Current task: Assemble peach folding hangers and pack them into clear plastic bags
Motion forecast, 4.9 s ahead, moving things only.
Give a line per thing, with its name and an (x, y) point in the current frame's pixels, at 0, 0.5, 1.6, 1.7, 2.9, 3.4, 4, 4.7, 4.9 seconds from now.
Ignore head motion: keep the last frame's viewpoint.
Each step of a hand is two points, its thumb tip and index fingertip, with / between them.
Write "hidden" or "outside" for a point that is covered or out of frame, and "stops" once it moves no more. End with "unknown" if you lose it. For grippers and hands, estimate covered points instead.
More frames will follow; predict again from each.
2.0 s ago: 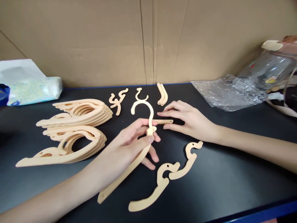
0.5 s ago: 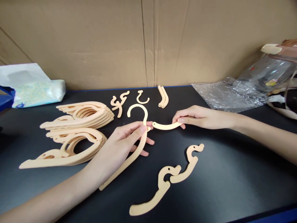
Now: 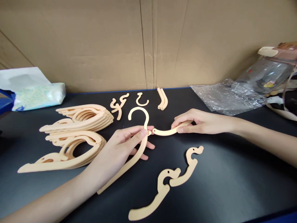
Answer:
peach hanger body with hook: (138, 155) (141, 157) (141, 161) (141, 161) (142, 159) (143, 159) (142, 155) (151, 152) (152, 144)
curved peach hanger arm: (170, 132) (172, 134) (170, 136) (170, 137) (169, 138) (170, 138) (168, 135) (176, 128) (177, 128)
left hand: (154, 127)/(158, 131) (156, 132)/(161, 137) (157, 135)/(165, 139) (158, 136)/(165, 139) (159, 137)/(166, 140) (160, 138)/(165, 141) (155, 133)/(159, 130) (153, 152)/(156, 145) (149, 149)/(155, 144)
right hand: (176, 133)/(175, 137) (176, 138)/(176, 137) (172, 140)/(171, 139) (172, 140)/(171, 139) (171, 139)/(171, 138) (170, 139)/(171, 138) (169, 136)/(170, 136) (166, 143)/(188, 130) (169, 140)/(189, 130)

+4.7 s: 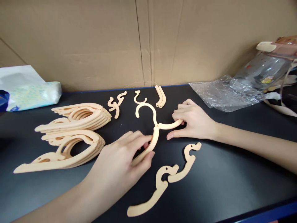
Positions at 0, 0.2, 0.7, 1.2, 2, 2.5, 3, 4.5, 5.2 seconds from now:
peach hanger body with hook: (148, 150) (149, 142) (165, 149) (162, 147) (166, 141) (166, 139) (165, 140) (173, 142) (172, 143)
curved peach hanger arm: (174, 125) (175, 125) (180, 128) (180, 128) (179, 122) (180, 121) (179, 120) (183, 107) (183, 108)
notched peach hanger end piece: (156, 196) (156, 196) (156, 196) (156, 196) (156, 196) (156, 196) (158, 184) (135, 152) (140, 154)
left hand: (151, 149)/(154, 143) (146, 147)/(153, 142) (143, 150)/(162, 146) (147, 139)/(153, 129) (138, 133)/(127, 115) (138, 133)/(130, 115) (164, 187)/(165, 169) (154, 149)/(139, 155) (155, 152)/(146, 158)
right hand: (164, 140)/(185, 127) (166, 137)/(187, 127) (166, 136)/(178, 129) (168, 133)/(175, 130) (182, 121)/(173, 124) (180, 119)/(174, 122) (167, 148)/(162, 133) (181, 146)/(180, 144) (182, 148)/(179, 145)

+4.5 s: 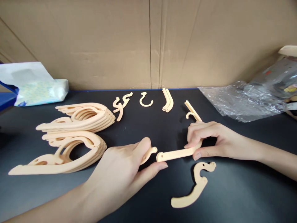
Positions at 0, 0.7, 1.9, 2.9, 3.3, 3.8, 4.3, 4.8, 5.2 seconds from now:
peach hanger body with hook: (182, 153) (181, 155) (183, 155) (182, 159) (184, 152) (176, 153) (169, 148) (170, 153) (156, 153)
curved peach hanger arm: (195, 114) (195, 114) (196, 116) (196, 117) (199, 118) (199, 124) (193, 128) (195, 134) (182, 151)
notched peach hanger end piece: (139, 163) (146, 166) (148, 167) (143, 146) (161, 137) (159, 145) (161, 147) (156, 140) (150, 134)
left hand: (161, 160)/(143, 165) (163, 164)/(151, 170) (161, 163)/(150, 173) (155, 168)/(157, 163) (143, 151)/(162, 151) (156, 159)/(158, 151) (151, 155)/(163, 152) (145, 145)/(156, 141) (153, 148)/(160, 135)
right hand: (192, 158)/(190, 155) (193, 162)/(190, 157) (193, 162)/(189, 156) (193, 158)/(192, 156) (195, 117)/(193, 129) (195, 116)/(193, 128) (191, 121)/(189, 129) (190, 141)/(184, 142) (194, 170)/(177, 151)

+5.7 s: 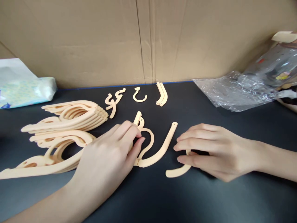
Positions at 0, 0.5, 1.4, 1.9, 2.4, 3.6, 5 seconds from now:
peach hanger body with hook: (137, 141) (141, 134) (129, 126) (124, 130) (125, 125) (128, 123) (123, 126)
curved peach hanger arm: (163, 150) (146, 154) (149, 160) (145, 156) (145, 152) (147, 159) (151, 152)
notched peach hanger end piece: (139, 128) (144, 134) (144, 124) (138, 128) (138, 121) (140, 120) (134, 120)
notched peach hanger end piece: (188, 163) (198, 144) (188, 142) (193, 146) (194, 157) (193, 174) (195, 146)
left hand: (138, 137)/(137, 139) (140, 140)/(152, 137) (152, 169)/(166, 156) (154, 158)/(159, 157) (156, 155)/(163, 153) (161, 161)/(164, 165) (156, 159)/(166, 148)
right hand: (191, 156)/(182, 162) (188, 130)/(187, 128) (180, 155)/(173, 136) (184, 146)/(184, 149) (186, 156)/(183, 155) (191, 183)/(196, 185) (186, 155)/(177, 143)

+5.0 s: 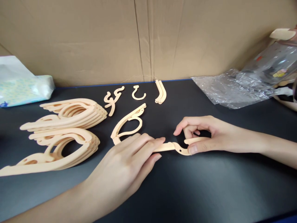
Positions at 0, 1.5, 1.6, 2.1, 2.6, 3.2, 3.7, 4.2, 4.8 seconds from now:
peach hanger body with hook: (122, 123) (121, 123) (121, 123) (127, 122) (138, 136) (135, 140) (146, 140) (150, 143) (152, 151)
curved peach hanger arm: (149, 148) (165, 156) (166, 156) (169, 159) (169, 156) (166, 150) (171, 146) (174, 149) (178, 153)
notched peach hanger end piece: (133, 117) (123, 113) (124, 113) (126, 113) (127, 113) (142, 124) (155, 127) (157, 128) (155, 133)
notched peach hanger end piece: (193, 142) (173, 138) (174, 138) (170, 151) (171, 150) (170, 134) (169, 130) stops
left hand: (155, 155)/(165, 144) (151, 159)/(173, 158) (149, 160)/(173, 159) (152, 156)/(170, 152) (150, 142)/(149, 122) (132, 139)/(151, 121) (144, 137)/(153, 126) (144, 138)/(155, 127) (147, 142)/(157, 134)
right hand: (184, 151)/(176, 139) (181, 135)/(178, 133) (182, 139)/(177, 137) (187, 184)/(174, 157) (187, 158)/(171, 153) (181, 135)/(173, 126) (182, 129)/(178, 121) (180, 135)/(175, 133) (177, 148)/(171, 136)

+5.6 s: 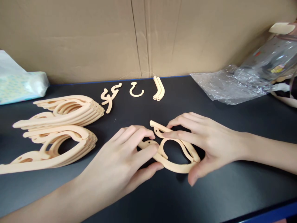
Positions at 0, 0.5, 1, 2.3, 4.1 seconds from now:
peach hanger body with hook: (168, 165) (168, 170) (162, 158) hidden hidden
curved peach hanger arm: (185, 142) (176, 137) (165, 125) hidden hidden
notched peach hanger end piece: (155, 150) (156, 158) (151, 151) hidden hidden
notched peach hanger end piece: (164, 133) (157, 141) (148, 134) hidden hidden
left hand: (158, 159)/(158, 152) (163, 169)/(161, 140) (158, 156)/(153, 133) unknown
right hand: (186, 187)/(164, 137) (184, 183)/(168, 145) (178, 165)/(169, 129) (186, 187)/(171, 148) (185, 186)/(169, 148)

